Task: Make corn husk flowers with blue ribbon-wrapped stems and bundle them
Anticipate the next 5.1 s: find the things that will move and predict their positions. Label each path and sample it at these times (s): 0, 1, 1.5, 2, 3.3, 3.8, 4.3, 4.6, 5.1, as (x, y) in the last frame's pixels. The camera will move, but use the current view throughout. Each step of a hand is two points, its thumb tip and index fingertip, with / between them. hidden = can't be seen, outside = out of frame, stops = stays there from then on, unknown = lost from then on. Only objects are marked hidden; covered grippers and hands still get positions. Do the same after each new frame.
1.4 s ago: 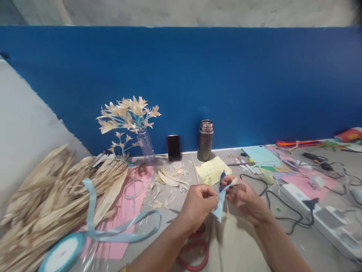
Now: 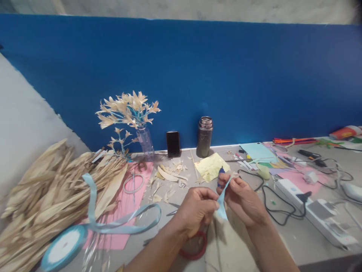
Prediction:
corn husk flower with blue ribbon-wrapped stem: (225, 189) (219, 191) (219, 188) (220, 193) (219, 193) (217, 192) (211, 193) (212, 193) (206, 190)
left hand: (221, 207)/(218, 203) (218, 204)/(210, 202) (213, 200)/(211, 203) (218, 208)/(210, 207) (215, 213)/(209, 208) (213, 210)/(206, 207) (209, 207)/(203, 207) (210, 208)/(203, 207) (202, 203)/(196, 203)
right hand: (232, 182)/(227, 180) (227, 185)/(223, 182) (223, 185)/(223, 189) (226, 185)/(224, 184) (224, 186)/(223, 188) (212, 198)/(215, 206) (212, 197)/(207, 202) (208, 199)/(211, 208) (216, 194)/(214, 197)

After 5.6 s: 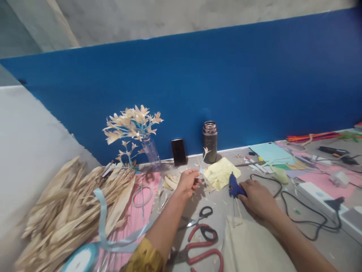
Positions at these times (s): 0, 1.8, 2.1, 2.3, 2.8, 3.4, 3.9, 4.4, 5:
corn husk flower with blue ribbon-wrapped stem: (201, 165) (207, 171) (210, 168) (212, 166) (213, 166) (213, 165) (212, 166) (210, 159) (226, 163)
blue hot glue gun: (236, 188) (229, 170) (221, 166) (218, 164) (215, 163) (216, 163) (216, 164) (226, 170) (231, 188)
right hand: (242, 194)/(241, 191) (231, 178)/(234, 186) (225, 173)/(231, 183) (223, 172)/(227, 182) (219, 170)/(222, 179) (220, 170)/(228, 181) (221, 170)/(229, 181) (229, 176)/(231, 181) (227, 167)/(225, 170)

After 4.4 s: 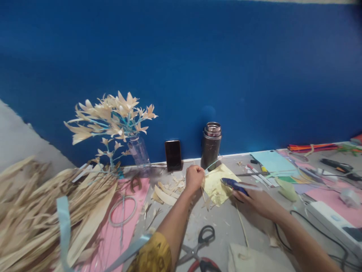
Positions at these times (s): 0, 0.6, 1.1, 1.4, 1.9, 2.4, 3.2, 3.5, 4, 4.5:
corn husk flower with blue ribbon-wrapped stem: (210, 166) (236, 179) (233, 189) (237, 193) (248, 196) (252, 203) (252, 202) (253, 200) (259, 192) (250, 204)
blue hot glue gun: (234, 186) (281, 265) stops
left hand: (205, 174)/(206, 175) (231, 191)/(224, 190) (231, 204)/(222, 202) (236, 211)/(224, 205) (238, 222)/(228, 211) (244, 235)/(230, 221) (249, 230)/(233, 219) (250, 229)/(235, 221) (220, 216)/(226, 197) (237, 216)/(230, 217)
right hand: (233, 190)/(235, 196) (238, 185)/(233, 187) (233, 201)/(236, 209) (240, 193)/(236, 193) (242, 195)/(238, 198) (253, 201)/(245, 201) (251, 202)/(249, 207) (249, 203)/(254, 212) (257, 194)/(258, 203) (246, 207)/(250, 216)

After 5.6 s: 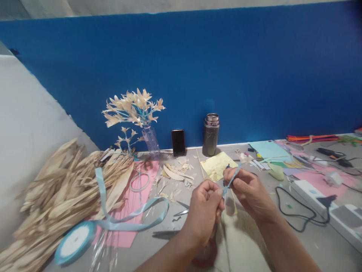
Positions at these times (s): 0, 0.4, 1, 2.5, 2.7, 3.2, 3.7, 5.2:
corn husk flower with blue ribbon-wrapped stem: (231, 180) (232, 181) (238, 186) (231, 181) (230, 182) (217, 177) (210, 171) (220, 169)
left hand: (226, 189)/(219, 195) (219, 189)/(220, 197) (236, 198)/(225, 201) (232, 203)/(224, 207) (230, 207)/(227, 211) (214, 210)/(216, 212) (194, 191)/(191, 203) (183, 188)/(185, 190)
right hand: (232, 179)/(230, 180) (232, 180)/(237, 187) (242, 183)/(237, 186) (229, 186)/(228, 190) (229, 188)/(228, 192) (213, 181)/(211, 183) (208, 176)/(212, 185) (217, 171)/(217, 175)

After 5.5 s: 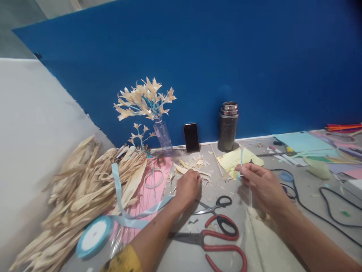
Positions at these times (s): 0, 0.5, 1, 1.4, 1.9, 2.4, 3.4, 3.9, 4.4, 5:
corn husk flower with blue ribbon-wrapped stem: (242, 162) (234, 166) (233, 167) (232, 168) (229, 169) (229, 169) (227, 174) (231, 173) (234, 171) (227, 175)
left hand: (199, 178)/(200, 184) (217, 183)/(219, 188) (218, 182)/(219, 187) (223, 188)/(227, 192) (225, 187)/(228, 190) (228, 187)/(228, 189) (226, 193)/(225, 195) (229, 186)/(228, 190) (207, 180)/(205, 187) (228, 193)/(227, 195)
right hand: (238, 166)/(237, 172) (231, 171)/(237, 181) (229, 173)/(237, 184) (229, 172)/(233, 182) (226, 173)/(230, 183) (226, 174)/(229, 183) (225, 177)/(227, 183) (228, 174)/(232, 182) (231, 173)/(232, 180) (224, 178)/(229, 185)

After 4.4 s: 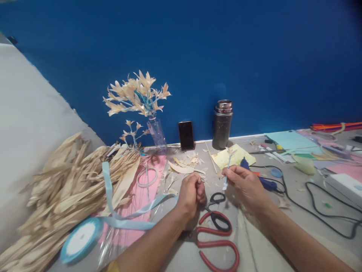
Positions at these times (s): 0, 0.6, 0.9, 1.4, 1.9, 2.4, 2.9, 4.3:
corn husk flower with blue ribbon-wrapped stem: (228, 168) (222, 172) (221, 171) (225, 169) (229, 164) (222, 169) (224, 170) (264, 154)
left hand: (202, 177)/(199, 184) (222, 189)/(221, 191) (222, 190)/(218, 194) (215, 184)/(212, 187) (179, 158)/(178, 164) (208, 174)/(211, 174) (218, 185)/(216, 192) (127, 171)/(118, 195)
right hand: (225, 170)/(226, 177) (218, 175)/(223, 182) (218, 176)/(221, 183) (224, 170)/(224, 178) (227, 167)/(227, 174) (221, 173)/(224, 182) (220, 173)/(224, 182) (266, 149)/(268, 151)

